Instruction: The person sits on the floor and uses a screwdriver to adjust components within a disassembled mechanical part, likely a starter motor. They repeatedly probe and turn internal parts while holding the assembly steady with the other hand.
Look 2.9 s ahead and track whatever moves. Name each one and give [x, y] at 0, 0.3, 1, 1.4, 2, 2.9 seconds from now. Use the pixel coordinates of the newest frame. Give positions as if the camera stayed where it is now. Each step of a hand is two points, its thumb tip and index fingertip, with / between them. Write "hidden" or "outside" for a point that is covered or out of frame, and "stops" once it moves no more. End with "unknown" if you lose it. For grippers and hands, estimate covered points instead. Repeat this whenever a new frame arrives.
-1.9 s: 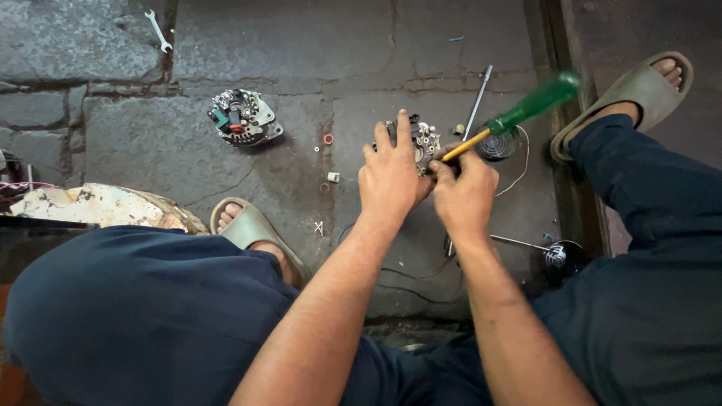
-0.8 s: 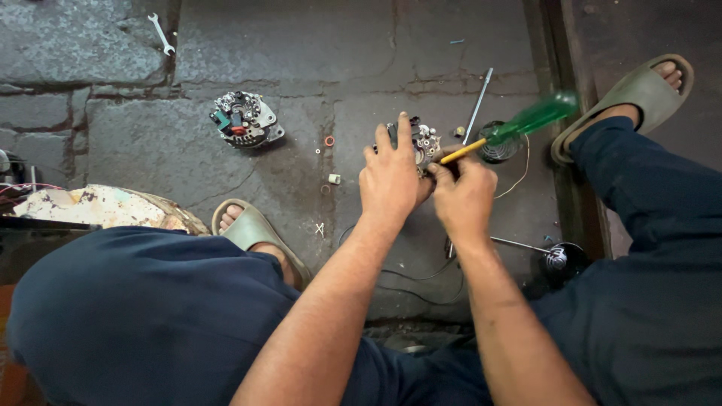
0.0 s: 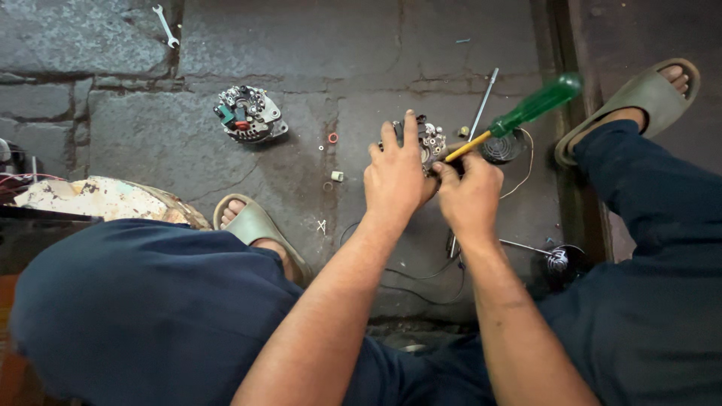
green-handled screwdriver with yellow shaft: [507, 122] [496, 117] [507, 123] [497, 113] [493, 112] [504, 119]

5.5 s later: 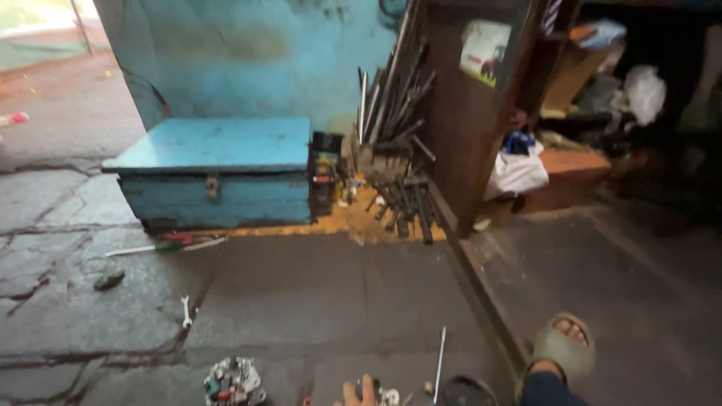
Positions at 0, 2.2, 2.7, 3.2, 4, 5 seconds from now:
green-handled screwdriver with yellow shaft: hidden hidden outside outside [444, 384] [446, 377]
right hand: [439, 378]/[445, 379] [378, 331]/[384, 334] outside outside outside/[406, 405] outside/[410, 404]

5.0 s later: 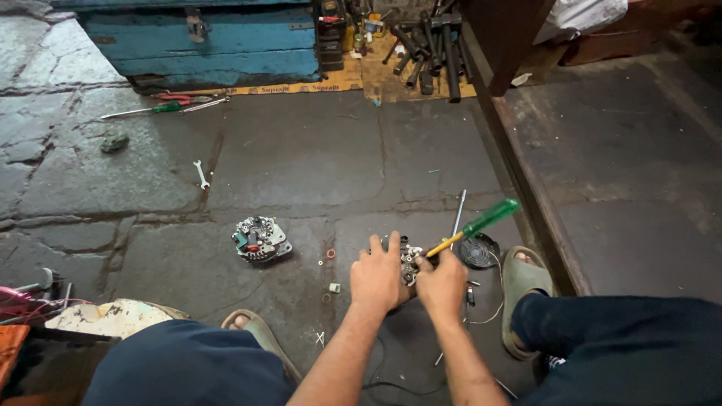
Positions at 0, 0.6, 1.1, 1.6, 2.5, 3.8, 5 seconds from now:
green-handled screwdriver with yellow shaft: [467, 231] [466, 231] [469, 233] [457, 226] [466, 229] [487, 253] [488, 244]

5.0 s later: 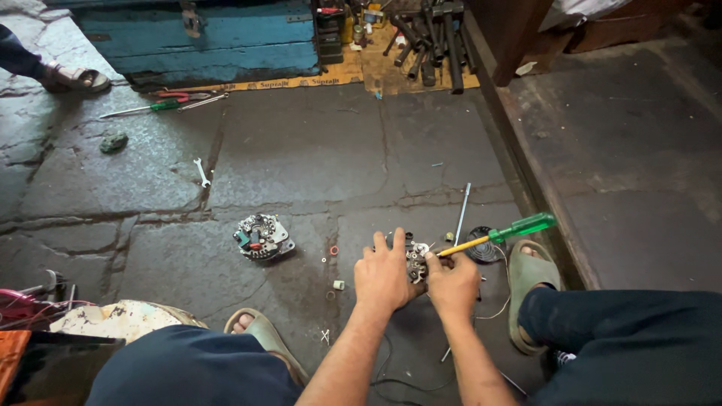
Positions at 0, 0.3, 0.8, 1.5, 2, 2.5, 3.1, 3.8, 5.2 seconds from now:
green-handled screwdriver with yellow shaft: [493, 237] [491, 241] [494, 245] [499, 253] [498, 248] [492, 238] [483, 237] [477, 232] [480, 232]

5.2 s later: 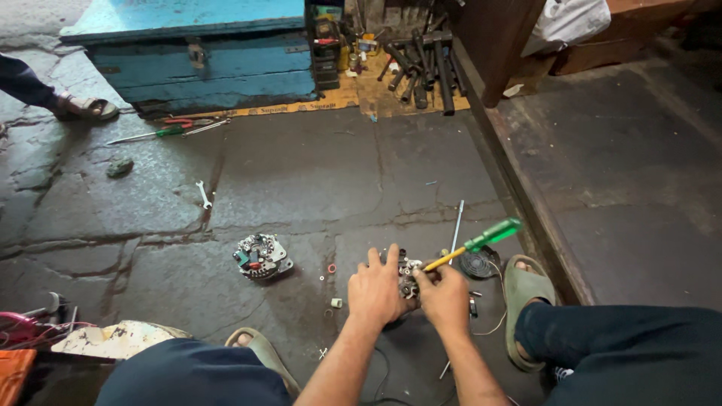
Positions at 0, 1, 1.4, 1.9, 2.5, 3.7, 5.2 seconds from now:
green-handled screwdriver with yellow shaft: [469, 247] [481, 253] [473, 256] [476, 246] [483, 248] [478, 264] [474, 278]
left hand: [413, 302]/[391, 244] [412, 309]/[390, 243] [412, 305]/[392, 245] [417, 305]/[386, 245] [429, 302]/[392, 243] [426, 291]/[394, 243] [425, 286]/[393, 243]

